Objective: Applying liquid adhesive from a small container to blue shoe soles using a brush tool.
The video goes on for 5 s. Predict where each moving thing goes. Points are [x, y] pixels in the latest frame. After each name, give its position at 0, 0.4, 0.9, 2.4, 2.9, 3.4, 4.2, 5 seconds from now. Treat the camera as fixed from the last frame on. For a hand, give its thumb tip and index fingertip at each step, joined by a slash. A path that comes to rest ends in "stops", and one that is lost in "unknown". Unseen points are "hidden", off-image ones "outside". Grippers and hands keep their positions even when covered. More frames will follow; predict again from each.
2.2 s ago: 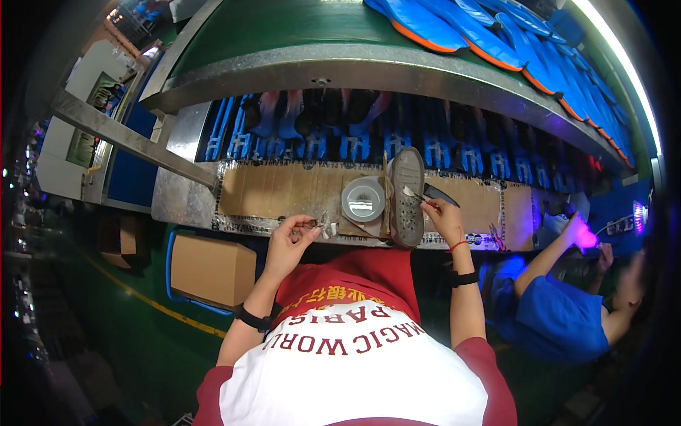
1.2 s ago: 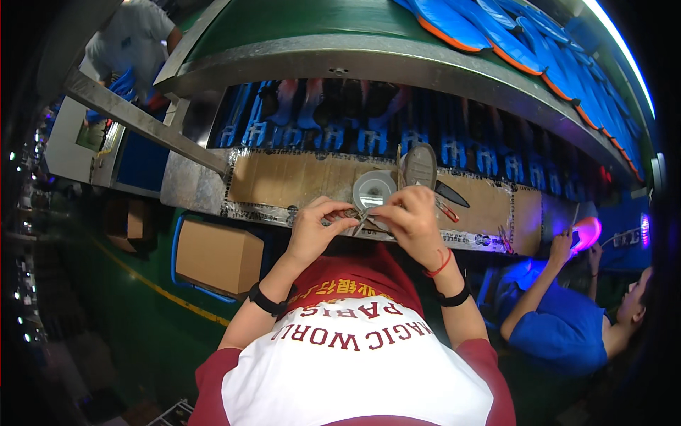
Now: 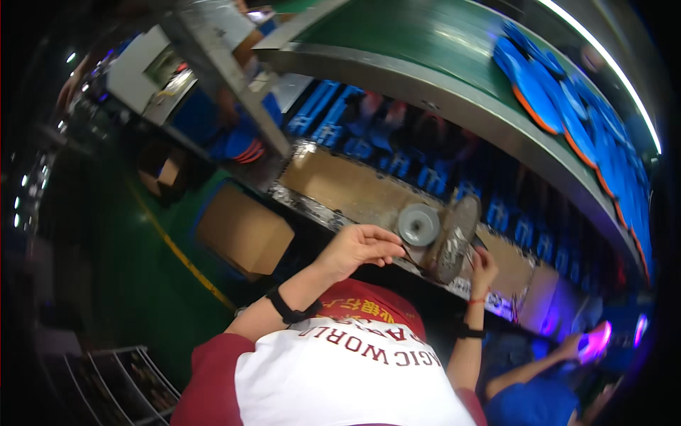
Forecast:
stack of blue soles with orange bottoms: [245, 147] [245, 147] [245, 147] [248, 130] [236, 158] [276, 194] [371, 197] [371, 198]
left hand: [392, 245]/[398, 242] [364, 231]/[356, 252] [326, 212]/[334, 227] [244, 153]/[249, 158] [240, 191]/[247, 188] [269, 235]/[279, 229] [351, 229]/[354, 225] [207, 158]/[215, 170]
right hand: [471, 247]/[474, 242] [478, 243]/[471, 263] [408, 251]/[420, 269] [303, 253]/[317, 257] [303, 251]/[318, 256] [327, 260]/[342, 266] [349, 277]/[362, 285] [328, 263]/[340, 271]

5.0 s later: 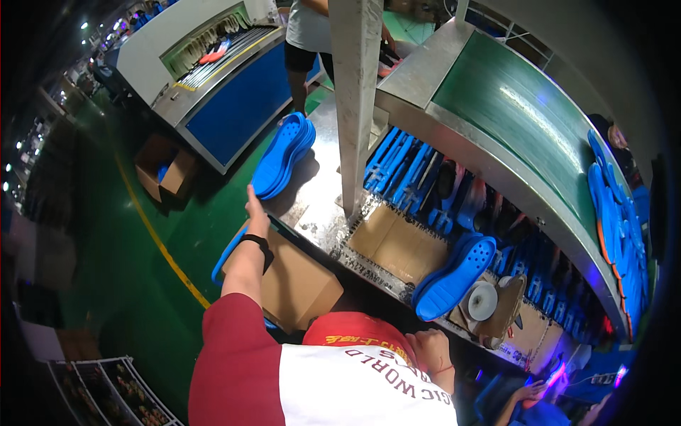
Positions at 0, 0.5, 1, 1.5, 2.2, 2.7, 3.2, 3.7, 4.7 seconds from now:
stack of plain blue soles: [282, 157] [283, 161] [323, 255] [361, 220] [365, 221] [368, 221] [372, 223] [364, 216] [354, 216]
left hand: [248, 185]/[252, 197] [268, 193]/[270, 193] [296, 288]/[299, 279] [338, 251]/[336, 246] [347, 224]/[338, 227] [348, 239]/[331, 244] [345, 259]/[344, 250] [341, 241]/[332, 247] [327, 236]/[324, 231]
right hand: [408, 338]/[418, 345] [387, 334]/[398, 341] [397, 331]/[408, 338] [418, 344]/[426, 351] [419, 348]/[427, 355] [415, 345]/[423, 351] [413, 344]/[423, 347] [412, 342]/[423, 344] [413, 345]/[420, 350]

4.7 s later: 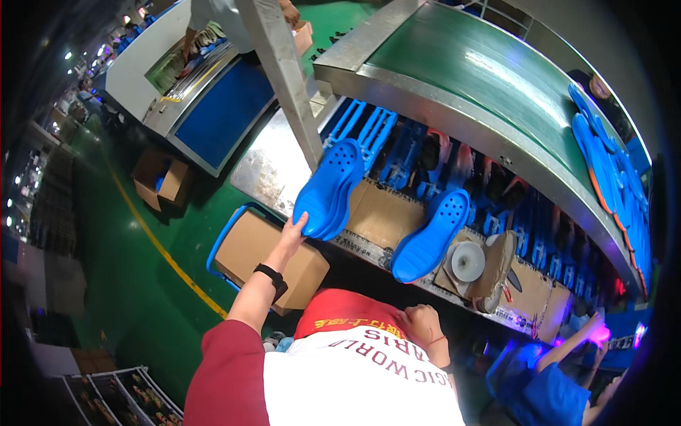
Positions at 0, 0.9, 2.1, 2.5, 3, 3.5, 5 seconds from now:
left hand: [306, 212]/[305, 210] [380, 222]/[364, 232] [499, 376]/[504, 377] [481, 382]/[489, 385] [459, 418]/[463, 417] [429, 372]/[433, 373] [409, 420]/[410, 418]
right hand: [400, 314]/[409, 321] [406, 316]/[415, 323] [503, 392]/[508, 389] [479, 399]/[488, 394] [451, 414]/[457, 414] [323, 405]/[322, 405] [298, 374]/[291, 373]

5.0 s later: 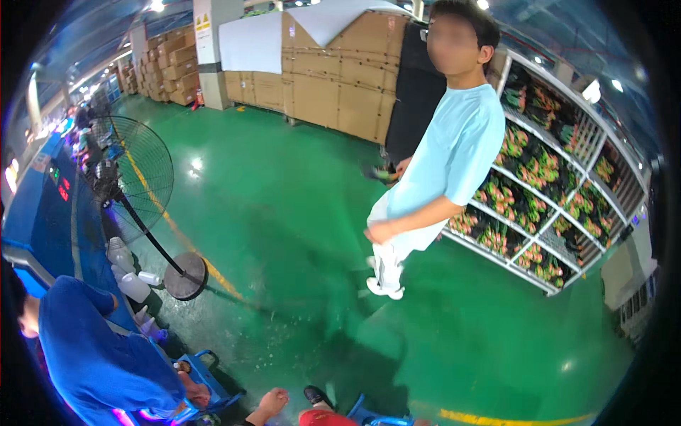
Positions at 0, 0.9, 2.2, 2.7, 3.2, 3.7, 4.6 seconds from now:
left hand: [286, 399]/[284, 393] [256, 385]/[256, 386] [239, 317]/[236, 318] [220, 278]/[217, 276] [216, 270]/[214, 272] [216, 279]/[210, 282] [213, 281]/[209, 280]
right hand: [407, 421]/[414, 414] [360, 352]/[361, 354] [257, 291]/[252, 293] [222, 268]/[218, 271] [221, 267]/[220, 271] [217, 269]/[214, 278] [211, 265]/[209, 274]

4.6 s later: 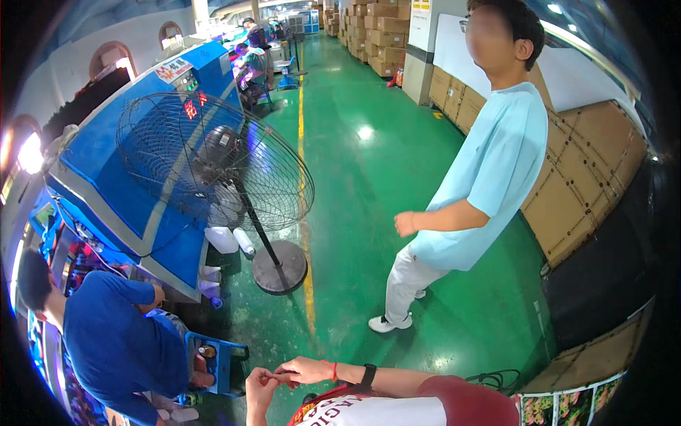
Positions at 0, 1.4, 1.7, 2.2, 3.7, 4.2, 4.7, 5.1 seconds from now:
left hand: [274, 380]/[271, 376] [281, 411]/[278, 411] outside outside outside outside outside unknown
right hand: [280, 376]/[273, 376] [284, 410]/[281, 415] outside outside outside outside outside outside

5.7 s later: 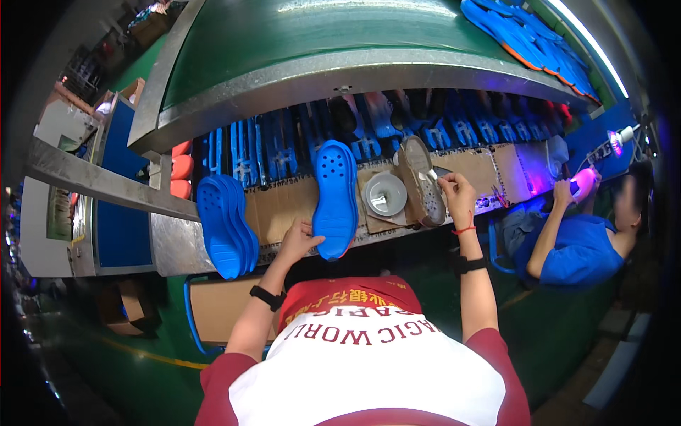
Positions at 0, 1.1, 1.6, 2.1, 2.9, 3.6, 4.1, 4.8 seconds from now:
small white-tipped brush: [437, 178] [383, 196] [388, 196] [364, 210] [369, 205] [482, 201] [377, 209] [391, 195]
single blue shoe sole: [335, 198] [293, 173] [315, 134] [342, 125] [352, 120] [467, 19] stops
left hand: [322, 237]/[310, 223] [316, 240]/[306, 216] [333, 206]/[321, 182] [338, 205]/[322, 173] [342, 204]/[327, 171] [464, 34]/[464, 40] [266, 221]/[220, 211] [210, 259]/[212, 259]
right hand: [439, 183]/[443, 182] [382, 200]/[386, 197] [398, 202]/[399, 197] [375, 216]/[376, 207] [382, 207]/[383, 201] [491, 204]/[493, 203] [385, 215]/[388, 213] [400, 195]/[403, 192]

